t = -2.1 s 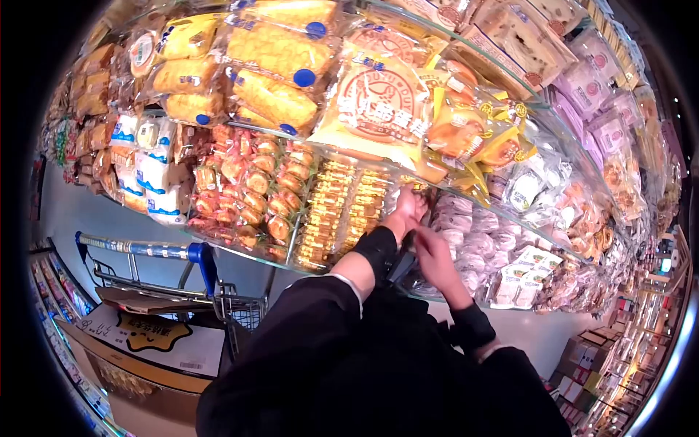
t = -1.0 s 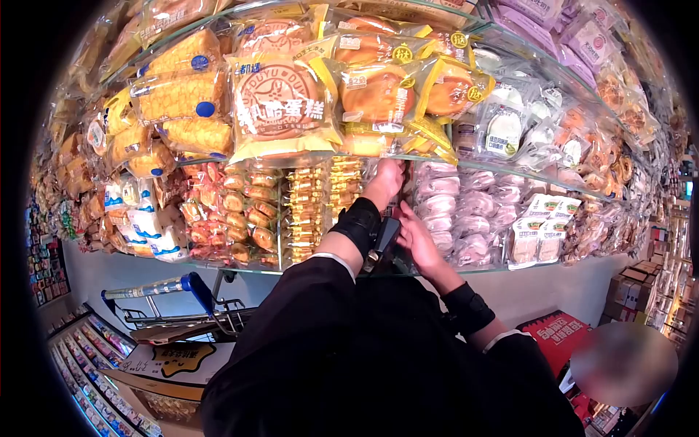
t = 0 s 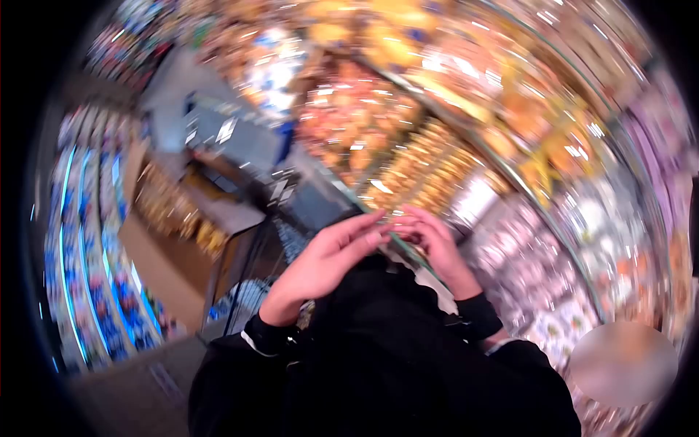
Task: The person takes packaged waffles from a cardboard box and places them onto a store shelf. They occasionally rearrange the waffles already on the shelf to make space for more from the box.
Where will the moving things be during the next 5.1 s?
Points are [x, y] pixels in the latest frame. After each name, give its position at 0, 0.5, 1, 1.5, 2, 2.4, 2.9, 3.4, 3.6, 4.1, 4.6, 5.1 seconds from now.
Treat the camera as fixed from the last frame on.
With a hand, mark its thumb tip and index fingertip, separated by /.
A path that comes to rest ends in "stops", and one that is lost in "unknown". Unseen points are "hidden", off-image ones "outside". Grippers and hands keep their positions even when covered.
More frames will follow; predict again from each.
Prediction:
clear waffle packet with yellow label: hidden [230, 254] [230, 254] [231, 253] [228, 243] [181, 259] [200, 339] [349, 357] [378, 331] [445, 267] [475, 197] [490, 183]
clear waffle packet with yellow label: hidden [213, 242] [213, 242] [213, 242] [212, 234] [167, 257] [173, 327] [315, 349] [342, 318] [415, 274] [393, 225] [376, 215]
clear waffle packet with yellow label: hidden [200, 235] [200, 235] [200, 235] [200, 227] [155, 251] [167, 326] [278, 338] [311, 307] [391, 253] [369, 215] [352, 209]
left hand: [375, 234]/[387, 211] [175, 315]/[174, 303] [203, 323]/[199, 311] [202, 323]/[198, 313] [201, 323]/[198, 315] [176, 315]/[173, 306] [152, 325]/[172, 306] [274, 356]/[288, 329] [297, 317]/[331, 301] [380, 258]/[416, 244] [363, 219]/[388, 201] [345, 211]/[368, 192]
right hand: [420, 219]/[406, 208] [185, 297]/[173, 272] [189, 249]/[207, 230] [194, 241]/[221, 235] [191, 228]/[215, 221] [151, 246]/[165, 245] [156, 323]/[180, 313] [352, 340]/[332, 299] [395, 338]/[394, 304] [450, 274]/[459, 257] [482, 204]/[487, 177] [494, 188]/[496, 177]

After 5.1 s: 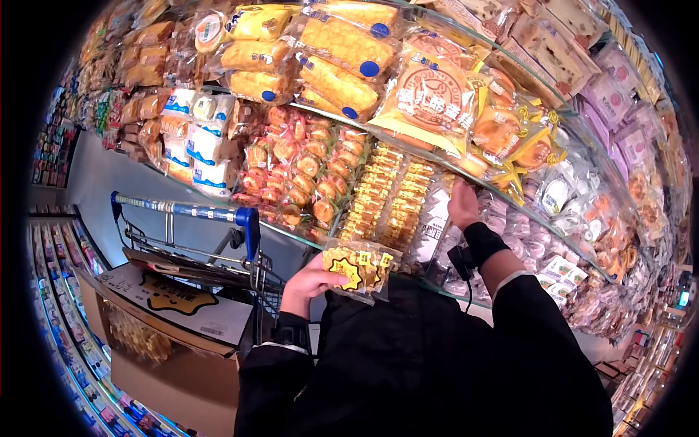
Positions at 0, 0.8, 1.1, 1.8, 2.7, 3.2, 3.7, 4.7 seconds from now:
clear waffle packet with yellow label: [375, 270] [385, 251] [382, 267] [446, 236] [447, 194] [442, 194] [458, 190] [458, 190]
clear waffle packet with yellow label: [347, 272] [358, 252] [356, 265] [390, 252] [363, 252] [368, 247] [385, 237] [447, 198]
left hand: [344, 279]/[355, 249] [356, 260]/[365, 236] [356, 273]/[365, 245] [392, 260]/[398, 245] [362, 261]/[367, 245] [368, 256]/[372, 242] [381, 239]/[385, 227] [400, 237]/[405, 222]
right hand: [459, 192]/[457, 180] [440, 208]/[437, 203] [440, 193]/[441, 194] [450, 242]/[449, 232] [452, 200]/[451, 199] [439, 201]/[437, 199] [441, 224]/[444, 213] [451, 205]/[448, 202]

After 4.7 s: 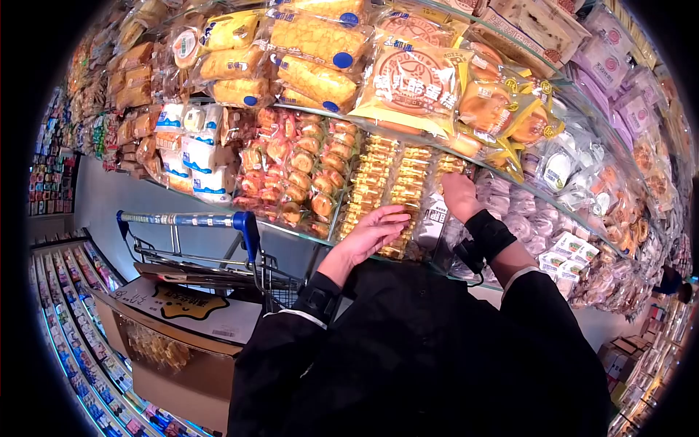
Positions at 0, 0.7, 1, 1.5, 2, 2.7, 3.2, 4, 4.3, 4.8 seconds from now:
clear waffle packet with yellow label: [446, 180] [447, 197] [446, 182] stops
clear waffle packet with yellow label: hidden hidden hidden hidden hidden [206, 372] [213, 311] outside [223, 435] [216, 431]
clear waffle packet with yellow label: hidden hidden hidden hidden hidden [237, 334] [237, 334] [232, 344] [235, 357] [191, 383]
left hand: [399, 225]/[402, 209] [398, 224]/[401, 208] [392, 229]/[394, 210] [392, 230]/[394, 211] [382, 243]/[383, 222] [228, 396]/[218, 386] [216, 317]/[200, 310] outside/[209, 424] outside/[213, 421] [214, 435]/[206, 420]
right hand: [451, 187]/[447, 185] [437, 216]/[434, 213] [440, 195]/[435, 193] [436, 190]/[432, 185] [443, 197]/[439, 193] [441, 187]/[432, 180] [250, 435]/[231, 430] [237, 333]/[225, 306] [246, 341]/[232, 322] [200, 342]/[197, 337]

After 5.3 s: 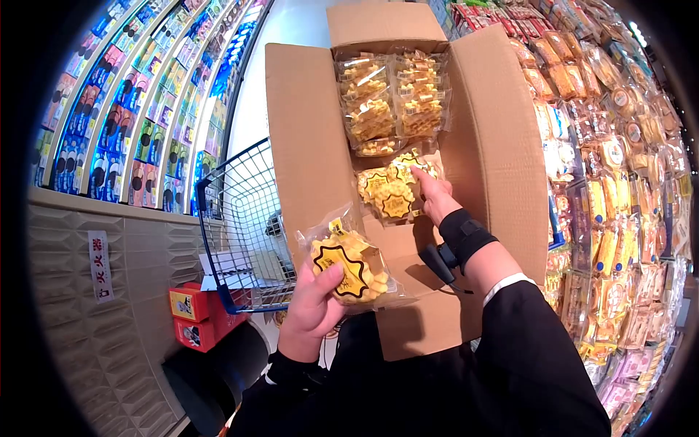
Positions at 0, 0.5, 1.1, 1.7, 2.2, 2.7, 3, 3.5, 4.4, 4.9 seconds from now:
clear waffle packet with yellow label: [347, 265] [373, 268] [418, 402] [544, 373] [555, 340] [567, 316] [569, 300] [573, 290] [576, 292] [580, 299]
clear waffle packet with yellow label: [393, 200] [424, 225] hidden hidden hidden hidden hidden hidden hidden hidden
clear waffle packet with yellow label: [415, 167] [409, 164] [547, 360] [558, 373] [555, 341] [549, 335] [548, 330] [544, 331] [521, 329] [524, 328]
clear waffle packet with yellow label: hidden hidden [550, 314] [559, 343] [575, 325] [582, 306] [584, 290] [586, 287] [586, 290] [588, 298]
left hand: [336, 265]/[343, 229] [361, 269]/[373, 236] [399, 362]/[427, 292] [557, 358]/[560, 345] [572, 327]/[568, 321] [576, 307]/[572, 295] [578, 292]/[573, 279] [587, 275]/[582, 271] [591, 279]/[584, 277] [594, 292]/[585, 286]
right hand: [412, 170]/[424, 180] [417, 145]/[428, 154] [550, 345]/[535, 321] [561, 380]/[565, 367] [553, 344]/[563, 339] [548, 342]/[549, 338] [548, 331]/[547, 329] [538, 336]/[540, 333] [515, 328]/[512, 326] [520, 327]/[517, 327]

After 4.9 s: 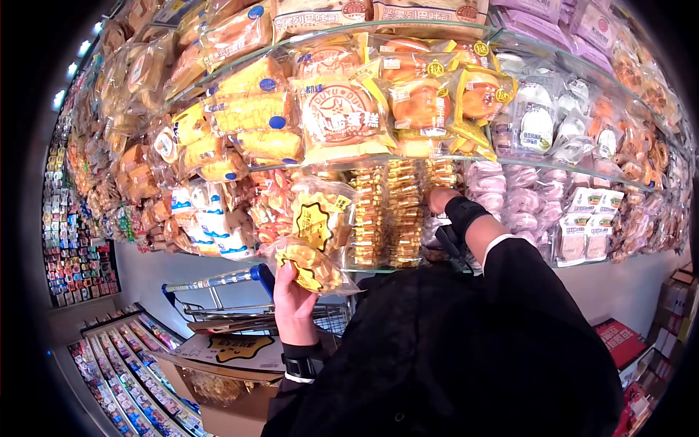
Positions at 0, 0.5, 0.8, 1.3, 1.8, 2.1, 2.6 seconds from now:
clear waffle packet with yellow label: [310, 268] [362, 250] [400, 266] [374, 257] [365, 258] [383, 250] [403, 219]
clear waffle packet with yellow label: [321, 221] [382, 205] [424, 212] [435, 199] [433, 198] [437, 194] [441, 195]
left hand: [285, 264]/[300, 236] [352, 242]/[357, 219] [400, 260]/[408, 241] [375, 246]/[376, 233] [365, 248]/[369, 233] [385, 240]/[388, 230] [406, 207]/[403, 203]
right hand: [433, 203]/[434, 203] [436, 217]/[426, 208] [435, 224]/[434, 205] [451, 208]/[446, 192] [450, 204]/[443, 194] [440, 204]/[436, 197] [447, 215]/[442, 206]

